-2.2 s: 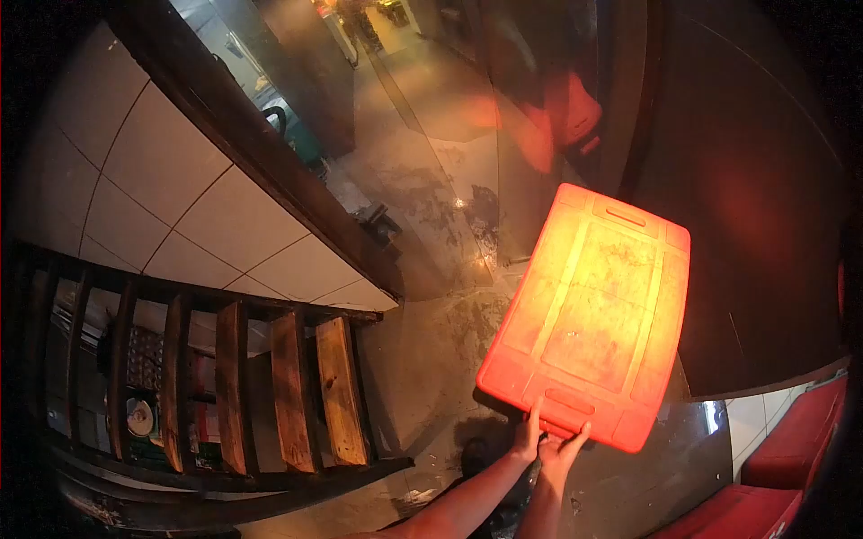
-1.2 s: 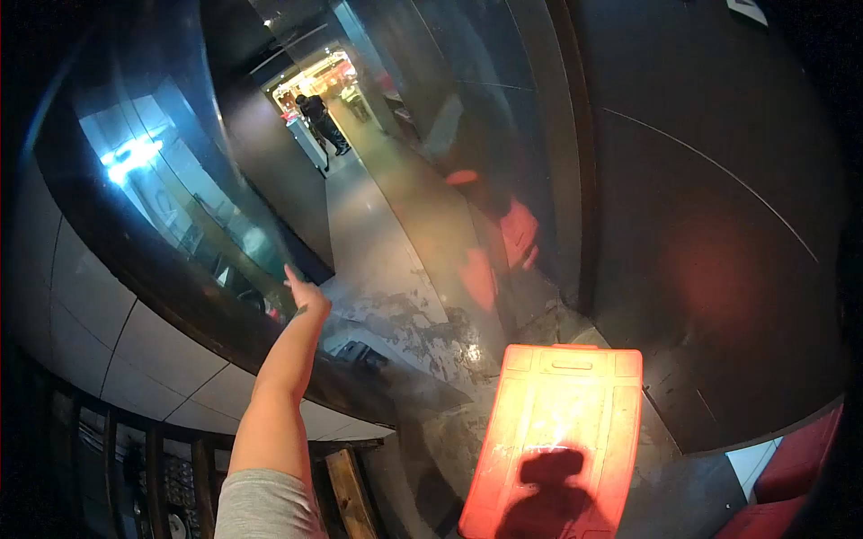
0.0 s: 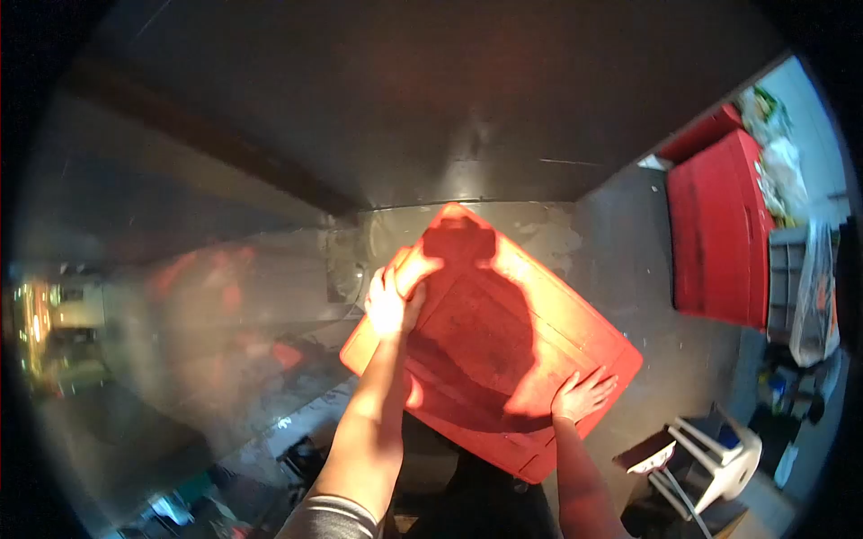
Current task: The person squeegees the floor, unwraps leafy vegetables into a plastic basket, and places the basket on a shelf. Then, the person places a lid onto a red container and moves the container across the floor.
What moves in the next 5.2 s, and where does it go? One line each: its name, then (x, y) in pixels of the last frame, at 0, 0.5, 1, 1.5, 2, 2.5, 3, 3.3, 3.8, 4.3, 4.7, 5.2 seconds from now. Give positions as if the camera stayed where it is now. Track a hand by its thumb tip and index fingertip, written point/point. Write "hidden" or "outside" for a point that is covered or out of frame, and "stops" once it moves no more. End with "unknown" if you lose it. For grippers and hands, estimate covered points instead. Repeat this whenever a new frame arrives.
large red lidded container: (488, 344) (504, 343) (518, 342) (527, 371) (534, 382) (554, 404) (579, 411) (578, 411) (603, 421) (610, 420) (624, 426) (606, 438)
left hand: (423, 288)/(391, 266) (425, 280)/(402, 266) (422, 286)/(396, 270) (390, 254)/(404, 271) (385, 247)/(403, 262) (421, 347)/(431, 359) (461, 423)/(467, 430) (468, 464)/(462, 469) (666, 337)/(657, 312) (672, 339)/(659, 329) (674, 340)/(659, 329) (651, 312)/(630, 322)
right hand: (580, 374)/(608, 368) (580, 374)/(609, 366) (576, 376)/(606, 370) (554, 455)/(557, 481) (559, 457)/(563, 479) (607, 458)/(614, 472) (658, 443)/(666, 451) (638, 460)/(648, 472) (573, 494)/(569, 502) (573, 494)/(569, 502) (573, 494)/(571, 502) (488, 474)/(467, 487)

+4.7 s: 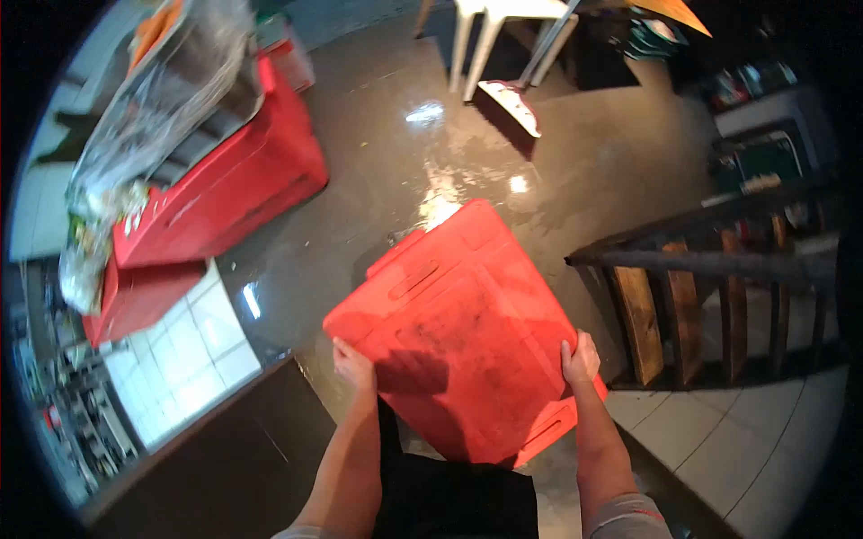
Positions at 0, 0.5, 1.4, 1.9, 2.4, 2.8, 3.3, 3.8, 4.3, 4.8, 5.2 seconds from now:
large red lidded container: (461, 337) (485, 339) (490, 329) (528, 279) (541, 281) (541, 281) (541, 281) (540, 291) (539, 275) (569, 195) (572, 191)
left hand: (337, 337)/(340, 339) (331, 354)/(354, 349) unknown
right hand: (565, 342)/(579, 330) (543, 446)/(559, 456) (519, 465)/(516, 448) (593, 423)/(582, 402) (472, 485)/(479, 474) (496, 474)/(496, 468) (514, 376)/(483, 374) (494, 367)/(468, 343) (468, 311)/(458, 294) (513, 130)/(513, 113) (599, 299)/(600, 313)

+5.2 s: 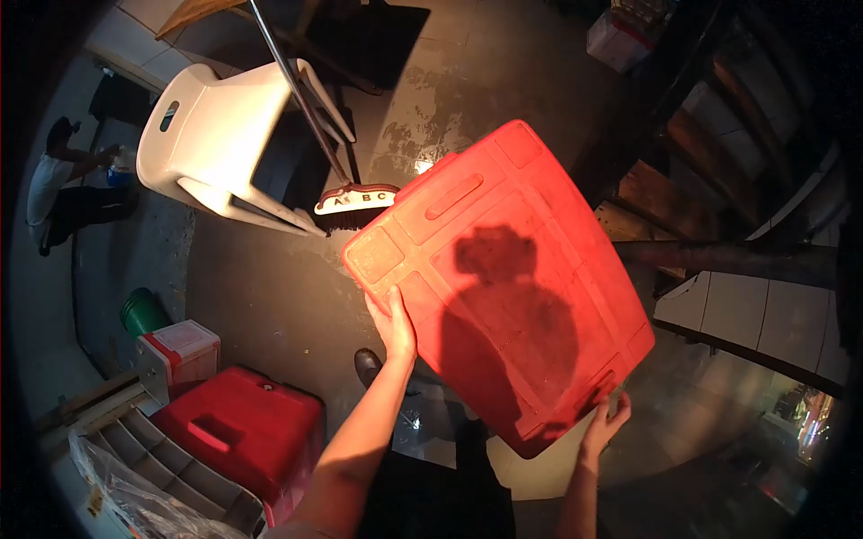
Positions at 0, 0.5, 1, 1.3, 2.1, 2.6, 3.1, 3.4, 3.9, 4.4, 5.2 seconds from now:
large red lidded container: (502, 283) (494, 284) (483, 244) (482, 204) (505, 132) (517, 102) (517, 93) (518, 83) (513, 118) (509, 96) (525, 55)
left hand: (387, 288)/(368, 285) (391, 260)/(364, 257) (392, 147)/(376, 152) (412, 97)/(385, 108) (453, 21)/(431, 38) (474, 5)/(454, 15) (474, 0)/(460, 4) outside/(462, 3) (351, 150)/(378, 172) (374, 168)/(405, 182) (392, 72)/(413, 85)
right hand: (604, 395)/(613, 388) (600, 395)/(585, 378) (537, 394)/(514, 377) (528, 350)/(503, 336) (547, 238)/(507, 233) (532, 190)/(506, 205) (562, 45)/(586, 44) (562, 42)/(586, 42) (562, 52)/(583, 47) (545, 19)/(556, 14) (574, 6)/(583, 6)

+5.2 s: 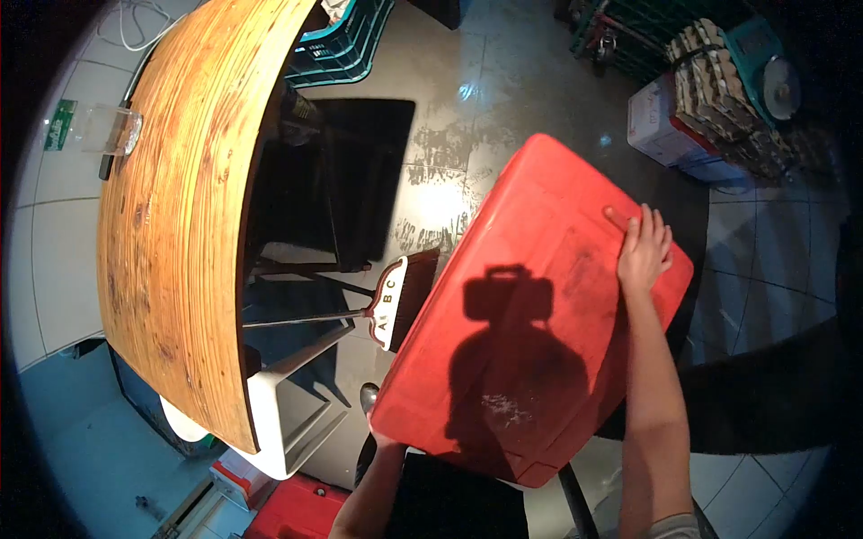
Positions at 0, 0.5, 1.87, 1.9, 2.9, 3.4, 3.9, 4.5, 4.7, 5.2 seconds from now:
large red lidded container: (533, 313) (570, 239) (578, 156) (580, 155) (588, 161) (582, 178) (593, 192) (601, 214) (602, 216) (647, 175)
left hand: (365, 402)/(392, 383) (376, 293)/(394, 290) (362, 160)/(372, 172) (362, 160)/(372, 171) (359, 170)/(374, 177) (420, 279)/(445, 273) (431, 260)/(450, 253) (403, 235)/(428, 232) (398, 238)/(420, 239) (502, 157)/(520, 169)
right hand: (633, 221)/(647, 207) (670, 149)/(681, 147) (684, 136)/(693, 141) (684, 136)/(693, 141) (686, 140)/(695, 144) (674, 123)/(663, 141) (689, 164)/(674, 172) (677, 203)/(713, 214) (680, 203)/(714, 214) (723, 198)/(744, 216)

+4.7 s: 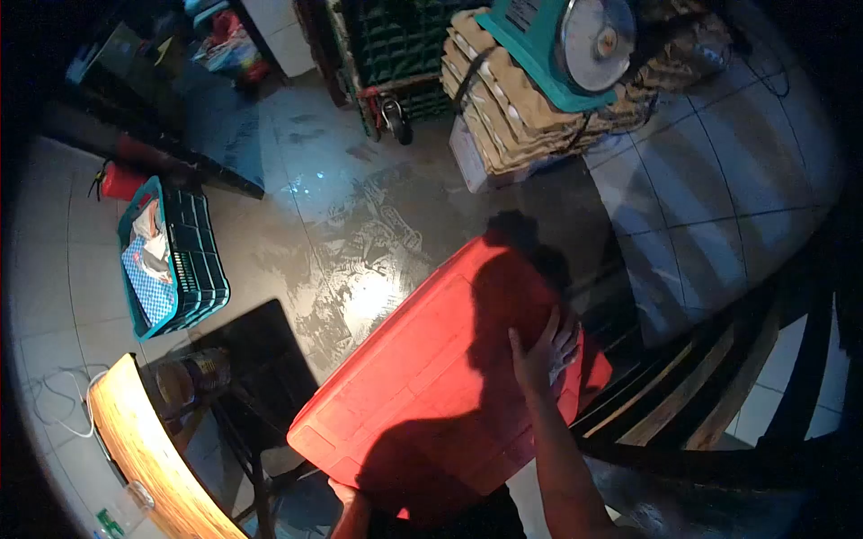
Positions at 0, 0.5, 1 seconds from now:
large red lidded container: (448, 384) (470, 320) (508, 270)
left hand: (329, 468)/(344, 453) (345, 396)/(366, 383) (391, 339)/(401, 337)
right hand: (513, 330)/(561, 308) (574, 254)/(611, 248) (609, 204)/(639, 203)

